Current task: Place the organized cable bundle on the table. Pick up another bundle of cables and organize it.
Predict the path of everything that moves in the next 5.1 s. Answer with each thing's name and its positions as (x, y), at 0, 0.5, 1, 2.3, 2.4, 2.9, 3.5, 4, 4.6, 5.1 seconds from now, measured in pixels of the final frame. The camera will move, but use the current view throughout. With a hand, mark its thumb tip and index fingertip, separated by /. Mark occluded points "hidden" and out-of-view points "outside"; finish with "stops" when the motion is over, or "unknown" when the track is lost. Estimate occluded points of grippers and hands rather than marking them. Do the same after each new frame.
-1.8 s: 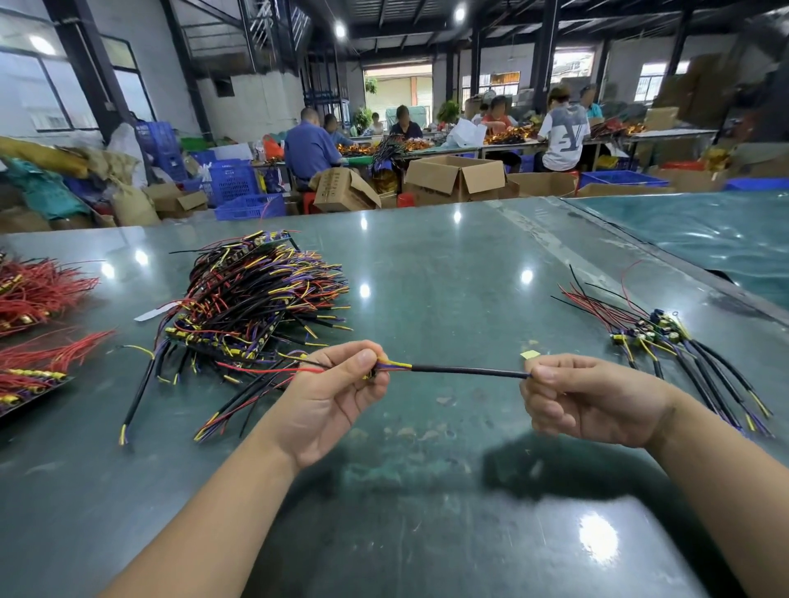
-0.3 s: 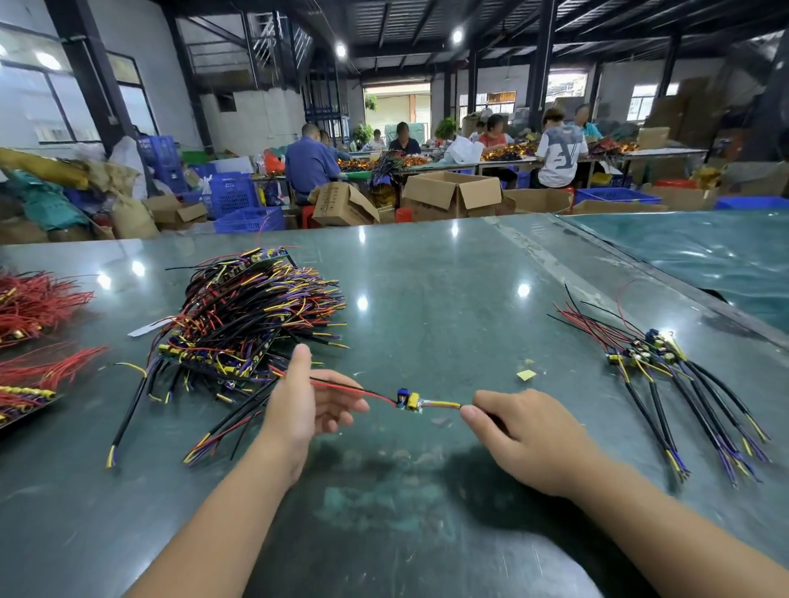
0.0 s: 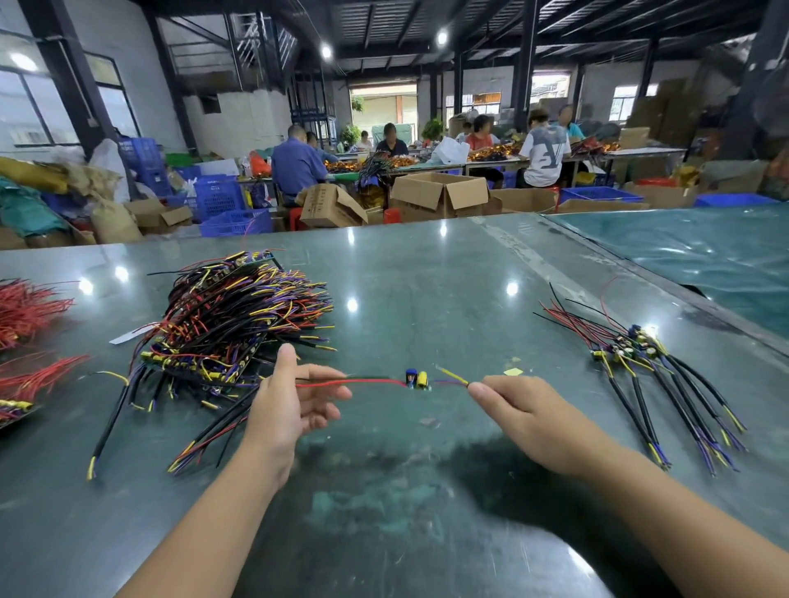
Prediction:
black-sleeved cable assembly with small circuit board: (418, 380) (558, 352) (594, 356) stops
black-sleeved cable assembly with small circuit board: (228, 419) (228, 419) (228, 419) (405, 418) (415, 438) (436, 398) (429, 405) (433, 408) (425, 415) (426, 421)
black-sleeved cable assembly with small circuit board: (232, 425) (232, 425) (232, 425) (405, 407) (410, 429) (425, 403) (414, 406) (417, 411) (411, 416) (410, 419)
left hand: (286, 343)/(341, 376) (334, 366)/(342, 353) (329, 374)/(339, 359) (387, 423)/(414, 384) (394, 439)/(426, 408) (398, 399)/(397, 383) (432, 428)/(435, 410) (420, 419)/(421, 413) (417, 420)/(426, 413) (421, 421)/(424, 420)
right hand: (469, 384)/(507, 412) (583, 365)/(592, 378) (621, 373)/(632, 375) (447, 386)/(432, 389) (429, 420)/(420, 412) (434, 410)/(428, 401) (425, 420)/(427, 405) (433, 415)/(426, 408) (428, 423)/(419, 419) (432, 420)/(415, 420)

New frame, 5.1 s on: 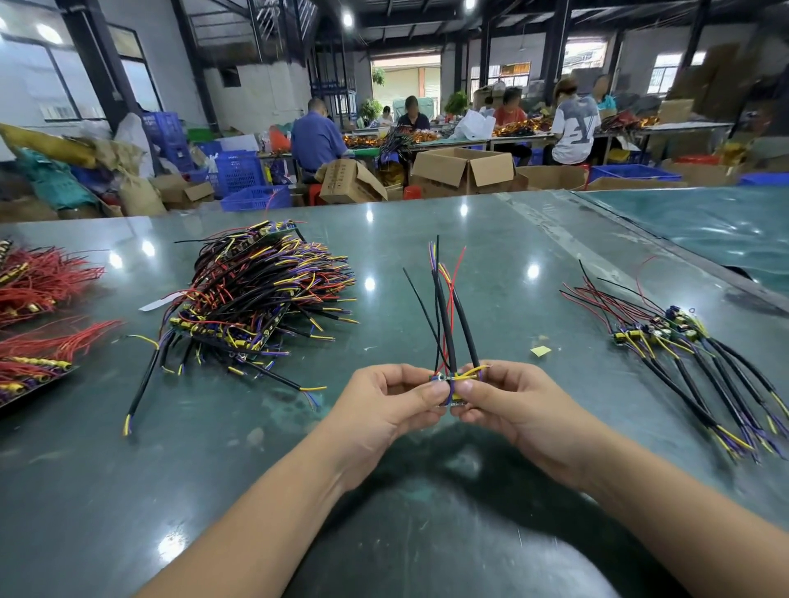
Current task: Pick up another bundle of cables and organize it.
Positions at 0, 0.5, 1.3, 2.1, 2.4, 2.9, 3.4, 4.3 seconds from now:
black-sleeved cable assembly with small circuit board: (457, 387) (463, 386) (484, 362) (468, 406) (465, 409) (456, 412) (455, 415) (440, 436)
black-sleeved cable assembly with small circuit board: (441, 385) (443, 385) (289, 331) (290, 360) stops
left hand: (448, 390)/(452, 390) (447, 387)/(458, 381) (292, 335)/(299, 325) (433, 381)/(443, 341) (431, 379)/(427, 363) (398, 349)/(374, 361) (391, 350)/(388, 343) (356, 335)/(375, 341)
right hand: (460, 389)/(442, 389) (464, 379)/(450, 382) (485, 356)/(478, 357) (458, 395)/(436, 397) (455, 401)/(434, 396) (445, 413)/(451, 409) (451, 414)/(453, 413) (435, 432)/(441, 432)

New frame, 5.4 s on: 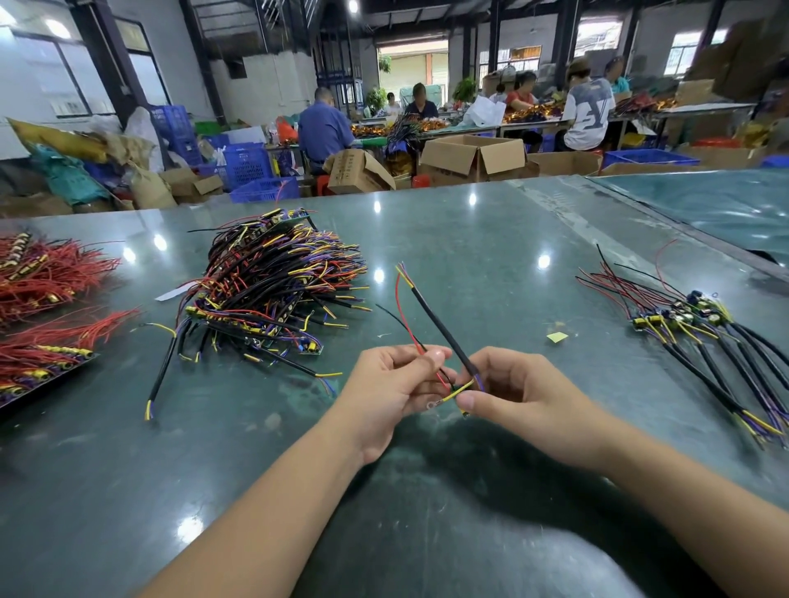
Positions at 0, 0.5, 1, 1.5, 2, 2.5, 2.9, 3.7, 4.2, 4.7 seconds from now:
black-sleeved cable assembly with small circuit board: (459, 397) (455, 416) (465, 393) (444, 351) (444, 355) (434, 335) (442, 343) (443, 353) (427, 340) (403, 334)
left hand: (440, 351)/(451, 354) (379, 335)/(396, 328) (443, 352)/(460, 362) (419, 331)/(431, 337) (442, 346)/(444, 336) (421, 331)/(429, 320) (434, 340)/(438, 328) (452, 344)/(463, 347) (429, 332)/(434, 325) (405, 326)/(406, 323)
right hand: (453, 401)/(453, 396) (450, 419)/(453, 416) (465, 397)/(460, 389) (481, 357)/(483, 359) (472, 362)/(485, 362) (482, 365)/(488, 353) (489, 353)/(503, 352) (472, 369)/(485, 366) (489, 358)/(488, 345) (534, 300)/(484, 322)

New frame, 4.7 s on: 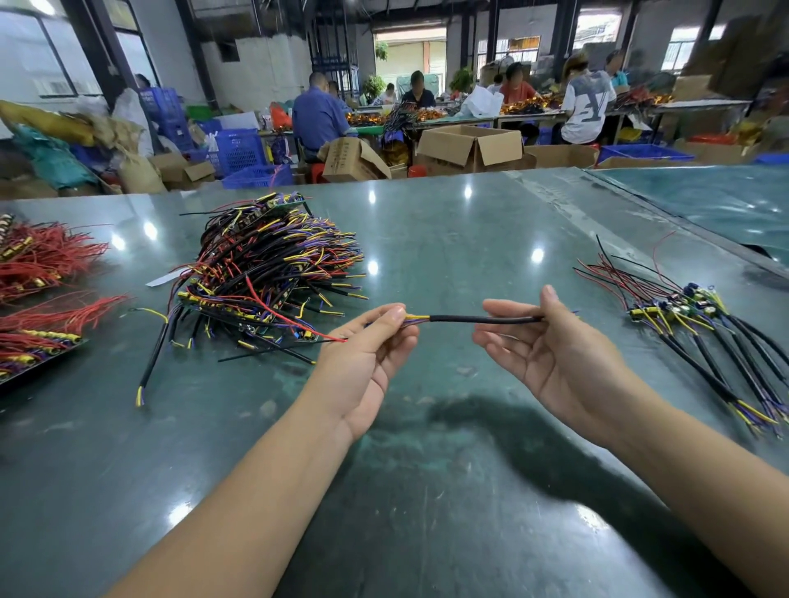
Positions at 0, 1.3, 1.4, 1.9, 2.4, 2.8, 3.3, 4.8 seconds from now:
black-sleeved cable assembly with small circuit board: (402, 321) (446, 346) (457, 352) (466, 344) (470, 335) (481, 328) (490, 325) (435, 291)
left hand: (404, 312)/(406, 309) (457, 335)/(467, 332) (464, 341)/(472, 338) (455, 330)/(481, 340) (392, 289)/(438, 331) (353, 283)/(372, 318) (363, 311)/(378, 299) (314, 304)/(317, 283)
right hand: (535, 287)/(485, 309) (468, 340)/(474, 388) (470, 345)/(478, 389) (486, 329)/(488, 384) (493, 320)/(505, 375) (502, 316)/(513, 367) (508, 314)/(516, 360) (562, 277)/(540, 288)

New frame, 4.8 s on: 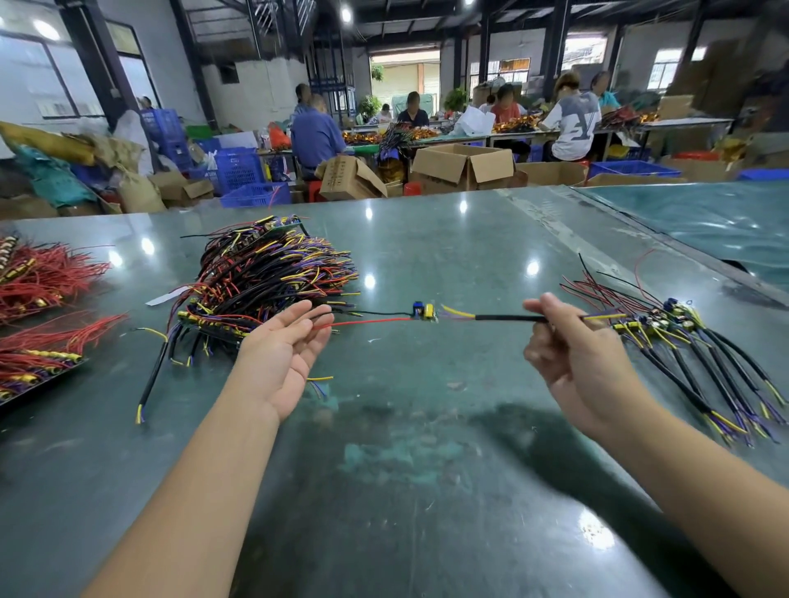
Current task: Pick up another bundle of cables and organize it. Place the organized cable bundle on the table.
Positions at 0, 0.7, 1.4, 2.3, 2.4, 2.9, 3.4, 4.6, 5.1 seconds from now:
black-sleeved cable assembly with small circuit board: (423, 312) (428, 315) (470, 367) (618, 325) (609, 317) (601, 327) stops
black-sleeved cable assembly with small circuit board: hidden hidden hidden hidden hidden (301, 350) (304, 351) (398, 336) (458, 371)
left hand: (310, 324)/(312, 304) (315, 329)/(317, 310) (354, 341)/(361, 318) (355, 342)/(364, 324) (352, 343)/(362, 326) (269, 366)/(303, 336) (284, 345)/(314, 335) (409, 342)/(398, 334) (459, 373)/(456, 370)
right hand: (543, 297)/(523, 308) (595, 288)/(554, 298) (483, 375)/(473, 377) (641, 342)/(627, 339) (633, 336)/(624, 336) (535, 347)/(523, 333) (535, 349)/(516, 348) (497, 357)/(480, 354) (462, 353)/(450, 367)

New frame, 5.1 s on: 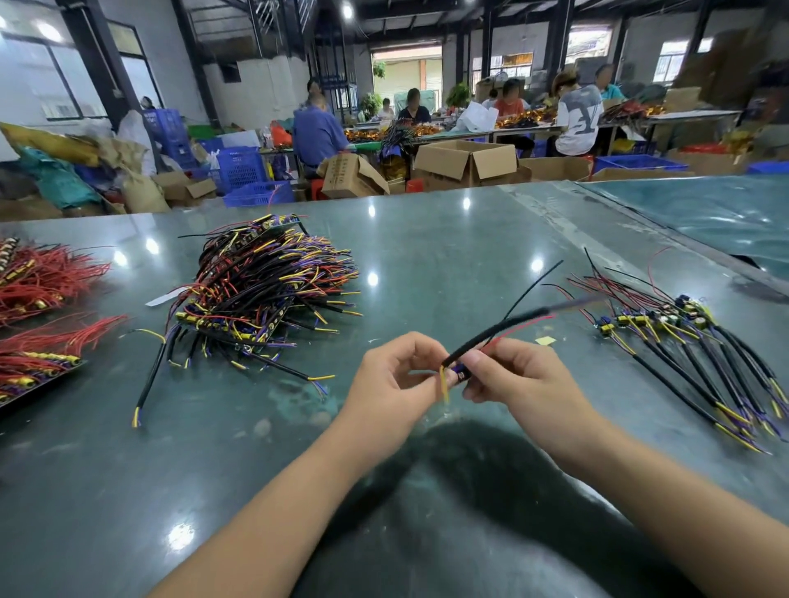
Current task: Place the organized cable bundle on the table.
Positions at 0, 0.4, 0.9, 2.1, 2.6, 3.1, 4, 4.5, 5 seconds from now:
black-sleeved cable assembly with small circuit board: (456, 372) (458, 351) (476, 355) (465, 384) (456, 363) (454, 357) (441, 354) (422, 341) (425, 345)
left hand: (459, 373)/(455, 370) (440, 348)/(434, 344) (448, 369)/(454, 356) (457, 382)/(458, 375) (444, 368)/(456, 353) (452, 366)/(446, 360) (444, 360)/(435, 356) (420, 348)/(414, 337) (423, 354)/(418, 345)
right hand: (463, 353)/(449, 367) (478, 332)/(471, 341) (483, 330)/(485, 346) (458, 361)/(454, 368) (463, 348)/(466, 354) (470, 348)/(467, 350) (515, 309)/(502, 338) (536, 299)/(525, 315) (530, 303)/(519, 303)

